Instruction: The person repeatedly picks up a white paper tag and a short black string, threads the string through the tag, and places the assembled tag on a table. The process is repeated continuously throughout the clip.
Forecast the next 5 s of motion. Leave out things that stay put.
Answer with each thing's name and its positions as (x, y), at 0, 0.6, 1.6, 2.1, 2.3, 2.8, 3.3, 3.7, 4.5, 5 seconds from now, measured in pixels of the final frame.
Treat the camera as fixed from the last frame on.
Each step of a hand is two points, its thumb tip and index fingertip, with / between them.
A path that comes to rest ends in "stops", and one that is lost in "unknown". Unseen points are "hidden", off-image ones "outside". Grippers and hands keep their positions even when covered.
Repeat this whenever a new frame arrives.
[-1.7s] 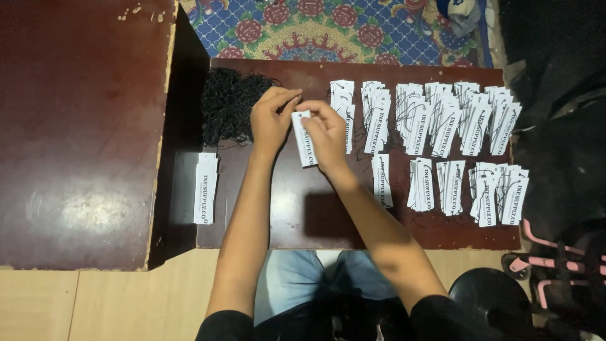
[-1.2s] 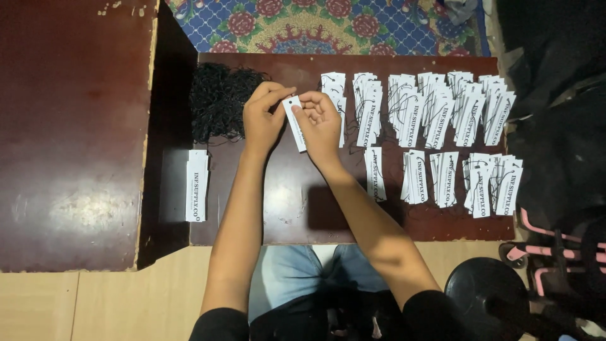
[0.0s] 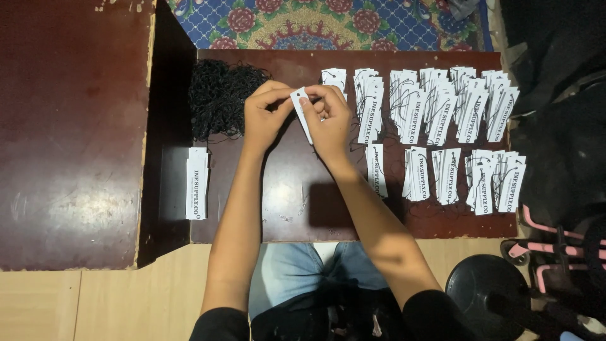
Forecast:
white paper tag: (304, 117) (299, 108) (301, 111) (290, 99) (289, 96) (282, 94) (288, 96) (299, 105) (328, 119) (379, 161)
short black string: (298, 94) (299, 96) (304, 96) (291, 101) (291, 106) (282, 102) (286, 106) (299, 103) (352, 138) (382, 158)
left hand: (300, 97)/(301, 91) (301, 98)/(303, 93) (301, 96)/(303, 88) (284, 83)/(283, 79) (281, 82)/(281, 79) (269, 76)/(270, 73) (278, 81)/(279, 80) (295, 93)/(294, 90) (283, 80)/(285, 94) (283, 80)/(286, 93)
right hand: (305, 97)/(307, 90) (301, 99)/(301, 98) (310, 98)/(308, 99) (304, 110)/(303, 116) (310, 113)/(308, 117) (296, 130)/(294, 130) (296, 125)/(292, 123) (291, 113)/(303, 108) (316, 131)/(324, 127) (375, 168)/(384, 163)

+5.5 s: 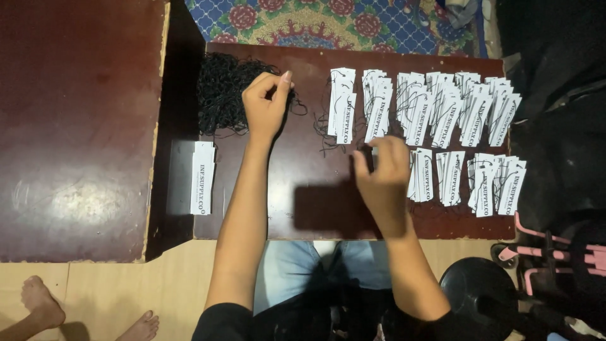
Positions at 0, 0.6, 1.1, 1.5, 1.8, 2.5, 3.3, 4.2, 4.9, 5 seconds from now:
short black string: hidden (291, 92) (299, 89) (289, 105) (282, 113) (291, 99) (294, 101) (309, 99) stops
left hand: (290, 74)/(293, 88) (287, 73)/(291, 87) (298, 79)/(297, 106) (289, 76)/(298, 84) (284, 74)/(291, 80) (289, 79)/(294, 71) (297, 86)/(297, 80) (308, 101)/(313, 86) (311, 98)/(310, 95) (309, 97)/(308, 94)
right hand: (358, 149)/(368, 146) (296, 106)/(296, 103) (305, 87)/(305, 88) (282, 136)/(285, 138) (276, 165)/(278, 168) (287, 130)/(293, 131) (286, 124)/(290, 119) (313, 101)/(311, 103) (239, 153)/(243, 147) (219, 163)/(225, 156)

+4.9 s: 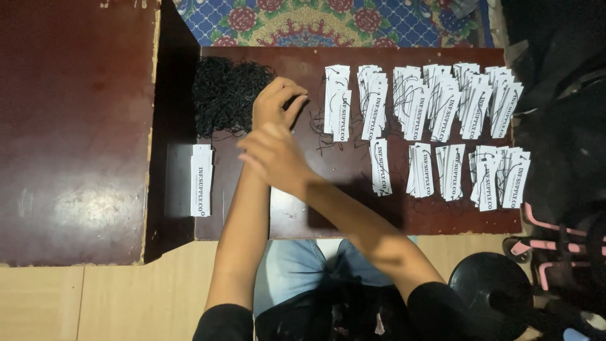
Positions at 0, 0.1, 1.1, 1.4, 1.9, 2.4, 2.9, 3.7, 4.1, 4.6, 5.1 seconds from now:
white paper tag: (202, 183) (202, 183) (226, 148) (303, 111) (312, 115) (312, 111) (310, 112) (318, 116) (319, 113) (307, 108) (297, 99)
short black string: (309, 99) (307, 98) (303, 94) (305, 94) (309, 95) (310, 96) (309, 94) (320, 95) (320, 94) (310, 94) (296, 99)
left hand: (307, 96)/(306, 93) (304, 95)/(304, 92) (300, 95)/(302, 88) (300, 90)/(302, 86) (305, 91)/(308, 86) (304, 94)/(305, 84) (306, 96)/(307, 90) (312, 97)/(317, 90) (313, 98)/(312, 100) (302, 91)/(303, 91) (287, 86)/(289, 85)
right hand: (236, 154)/(239, 147) (217, 164)/(222, 157) (228, 134)/(223, 117) (308, 98)/(303, 80) (318, 101)/(314, 85) (316, 101)/(317, 87) (313, 99)/(310, 95) (327, 95)/(323, 95) (328, 93)/(324, 91) (319, 98)/(316, 99) (307, 120)/(307, 128)

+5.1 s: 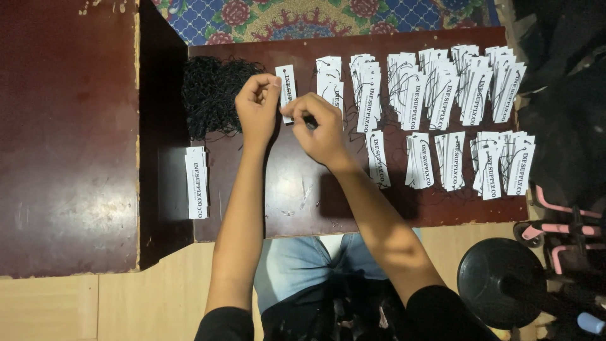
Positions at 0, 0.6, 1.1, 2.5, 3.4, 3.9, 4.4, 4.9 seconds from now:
white paper tag: (287, 94) (277, 86) (277, 86) (369, 125) (377, 154) stops
short black string: (285, 95) (272, 99) (273, 99) hidden (381, 159) (380, 148) stops
left hand: (276, 81)/(278, 80) (261, 74)/(262, 73) (264, 73)/(266, 72) (268, 68)/(278, 81) (274, 71)/(279, 80) (274, 71)/(281, 79) (271, 70)/(278, 79) (245, 65)/(253, 73)
right hand: (296, 116)/(297, 125) (282, 135)/(285, 140) (276, 122)/(273, 119) (357, 147)/(367, 143) (375, 169)/(381, 164) (364, 151)/(379, 152) (371, 144)/(379, 145) (341, 136)/(356, 137)

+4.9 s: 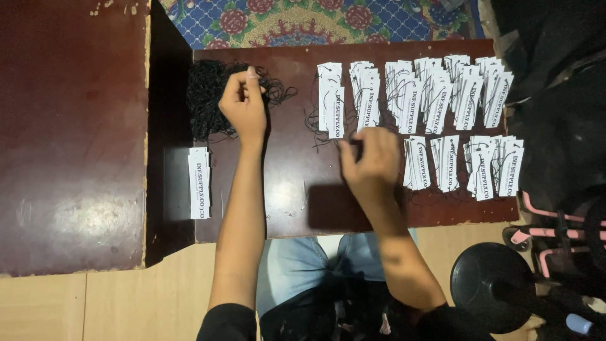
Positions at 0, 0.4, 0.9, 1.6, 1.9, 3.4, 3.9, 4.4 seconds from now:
short black string: hidden hidden hidden (280, 108) (280, 105) (264, 113) (264, 103) (282, 91)
left hand: (250, 69)/(258, 78) (227, 73)/(238, 78) (224, 71)/(236, 77) (278, 84)/(269, 114) (280, 87)/(281, 81) (272, 80)/(270, 79) (269, 80)/(267, 78) (280, 84)/(278, 83)
right hand: (341, 139)/(356, 140) (264, 138)/(266, 121) (267, 110)/(268, 98) (279, 119)/(279, 117) (278, 123)/(277, 124) (262, 155)/(267, 161) (267, 143)/(263, 149) (216, 166)/(217, 155)

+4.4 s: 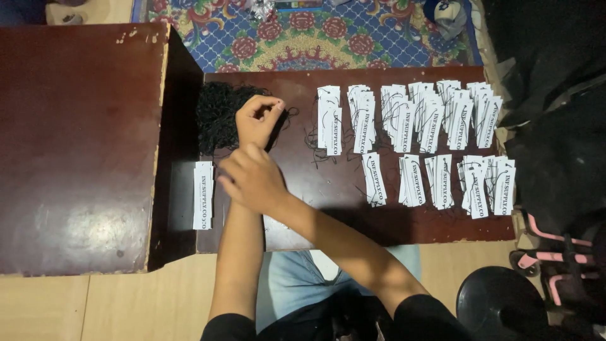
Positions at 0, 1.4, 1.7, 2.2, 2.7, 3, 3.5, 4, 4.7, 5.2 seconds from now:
white paper tag: (203, 197) (246, 172) (291, 137) (299, 134) (301, 133) (301, 129) (301, 125) (297, 126) (278, 111) (272, 100)
short black string: (285, 109) (290, 111) (287, 107) (296, 110) (297, 110) (299, 111) (301, 112) (297, 112) (282, 112) (272, 124)
left hand: (283, 103)/(282, 102) (287, 109)/(288, 106) (285, 105)/(286, 103) (293, 111)/(295, 107) (296, 110)/(298, 106) (297, 111)/(298, 108) (300, 112)/(303, 107) (292, 109)/(294, 107) (264, 97)/(266, 95) (251, 93)/(254, 92)
right hand: (221, 177)/(222, 167) (242, 157)/(238, 139) (292, 122)/(289, 104) (301, 120)/(307, 106) (301, 119)/(305, 105) (303, 117)/(301, 109) (305, 116)/(303, 116) (304, 119)/(303, 121) (307, 123)/(303, 141) (285, 143)/(297, 160)

